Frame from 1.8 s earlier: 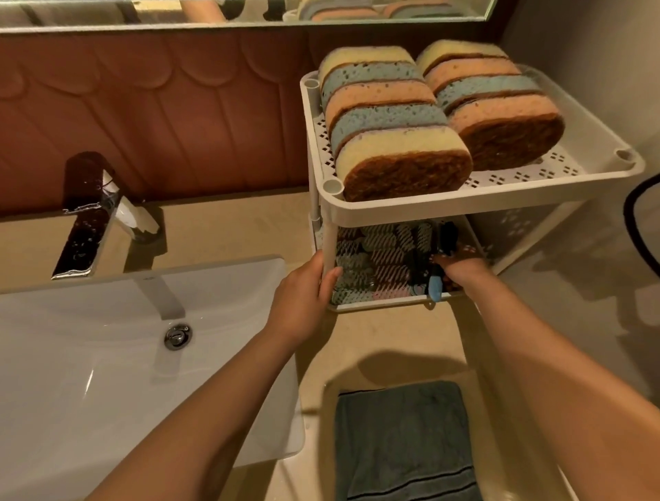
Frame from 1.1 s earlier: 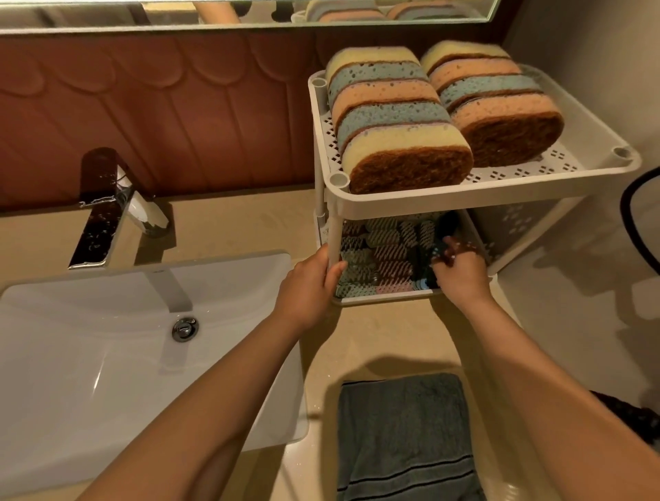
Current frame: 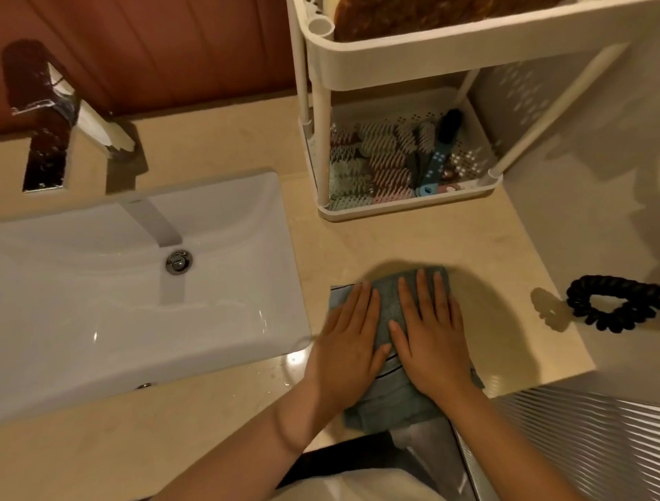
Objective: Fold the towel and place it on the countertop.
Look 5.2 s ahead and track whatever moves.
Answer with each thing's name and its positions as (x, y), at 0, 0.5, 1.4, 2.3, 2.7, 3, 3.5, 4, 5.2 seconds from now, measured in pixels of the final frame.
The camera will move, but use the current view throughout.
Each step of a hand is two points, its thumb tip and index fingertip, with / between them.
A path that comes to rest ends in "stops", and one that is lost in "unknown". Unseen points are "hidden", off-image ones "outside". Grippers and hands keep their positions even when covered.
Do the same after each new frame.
folded blue-grey striped towel: (397, 349) (356, 292) (353, 371) (260, 429) (221, 442) (134, 465) outside outside outside
left hand: (388, 342)/(369, 301) (344, 286)/(333, 239) (337, 358)/(329, 312) (280, 411)/(260, 365) (245, 424)/(225, 378) (161, 443)/(140, 393) outside outside outside
right hand: (394, 312)/(408, 280) (352, 267)/(367, 231) (350, 338)/(366, 300) (308, 428)/(297, 352) (262, 452)/(246, 368) (182, 470)/(174, 386) outside/(27, 432) outside outside

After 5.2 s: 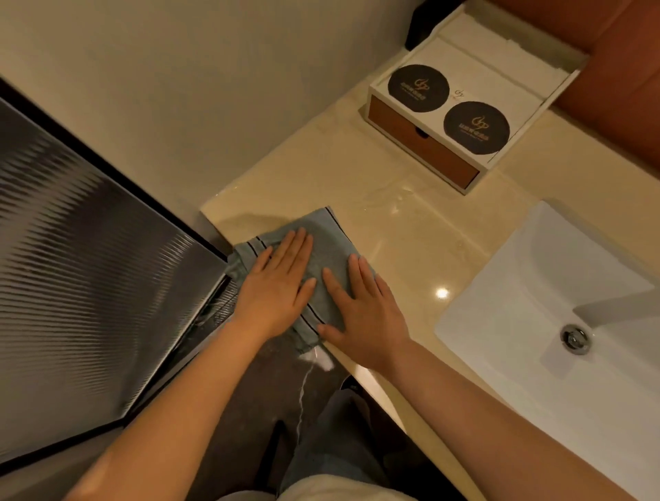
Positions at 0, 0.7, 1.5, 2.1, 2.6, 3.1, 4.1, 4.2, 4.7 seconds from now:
folded blue-grey striped towel: (304, 277) (268, 213) (320, 179) (369, 198) (399, 265) (406, 333) (481, 268) (486, 263) (515, 235)
left hand: (313, 276)/(306, 231) (278, 197)/(263, 163) (333, 162)/(318, 131) (386, 188)/(373, 158) (416, 261)/(402, 230) (423, 322)/(403, 278) (501, 255)/(480, 215) (497, 248)/(486, 211) (519, 227)/(511, 201)
right hand: (312, 319)/(323, 261) (286, 218)/(287, 185) (349, 181)/(347, 150) (404, 207)/(406, 175) (440, 281)/(442, 244) (458, 348)/(452, 304) (555, 264)/(557, 257) (565, 254)/(569, 247) (601, 217)/(603, 210)

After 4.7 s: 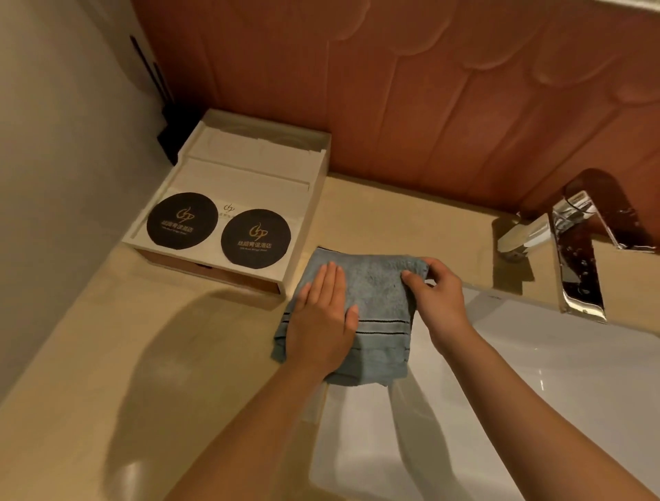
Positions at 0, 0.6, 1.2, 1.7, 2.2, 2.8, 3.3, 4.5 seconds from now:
folded blue-grey striped towel: (351, 315) (361, 244) (361, 222) (387, 231) (431, 248) (458, 280) (576, 314) (581, 274)
left hand: (350, 307)/(336, 277) (364, 226)/(345, 199) (362, 203)/(348, 195) (389, 216)/(373, 206) (439, 229)/(434, 200) (477, 294)/(460, 245) (583, 322)/(553, 285) (593, 256)/(568, 228)
right hand: (405, 270)/(404, 263) (413, 214)/(418, 191) (375, 200)/(382, 187) (401, 217)/(413, 193) (449, 241)/(468, 219) (472, 294)/(495, 267) (596, 313)/(601, 288) (596, 248)/(598, 229)

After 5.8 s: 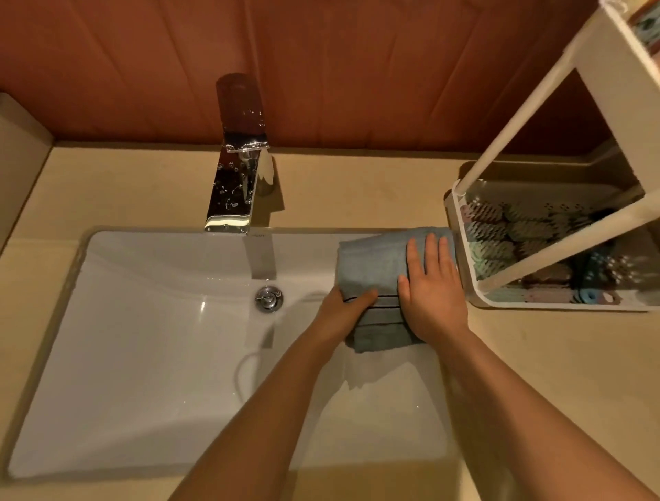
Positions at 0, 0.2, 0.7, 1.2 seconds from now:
folded blue-grey striped towel: (395, 288) (399, 305) (444, 408) (531, 485)
left hand: (378, 288)/(366, 278) (378, 309)/(364, 284) (434, 411)/(408, 367) outside/(482, 438)
right hand: (402, 274)/(414, 241) (407, 292)/(417, 266) (463, 382)/(458, 340) (562, 468)/(549, 419)

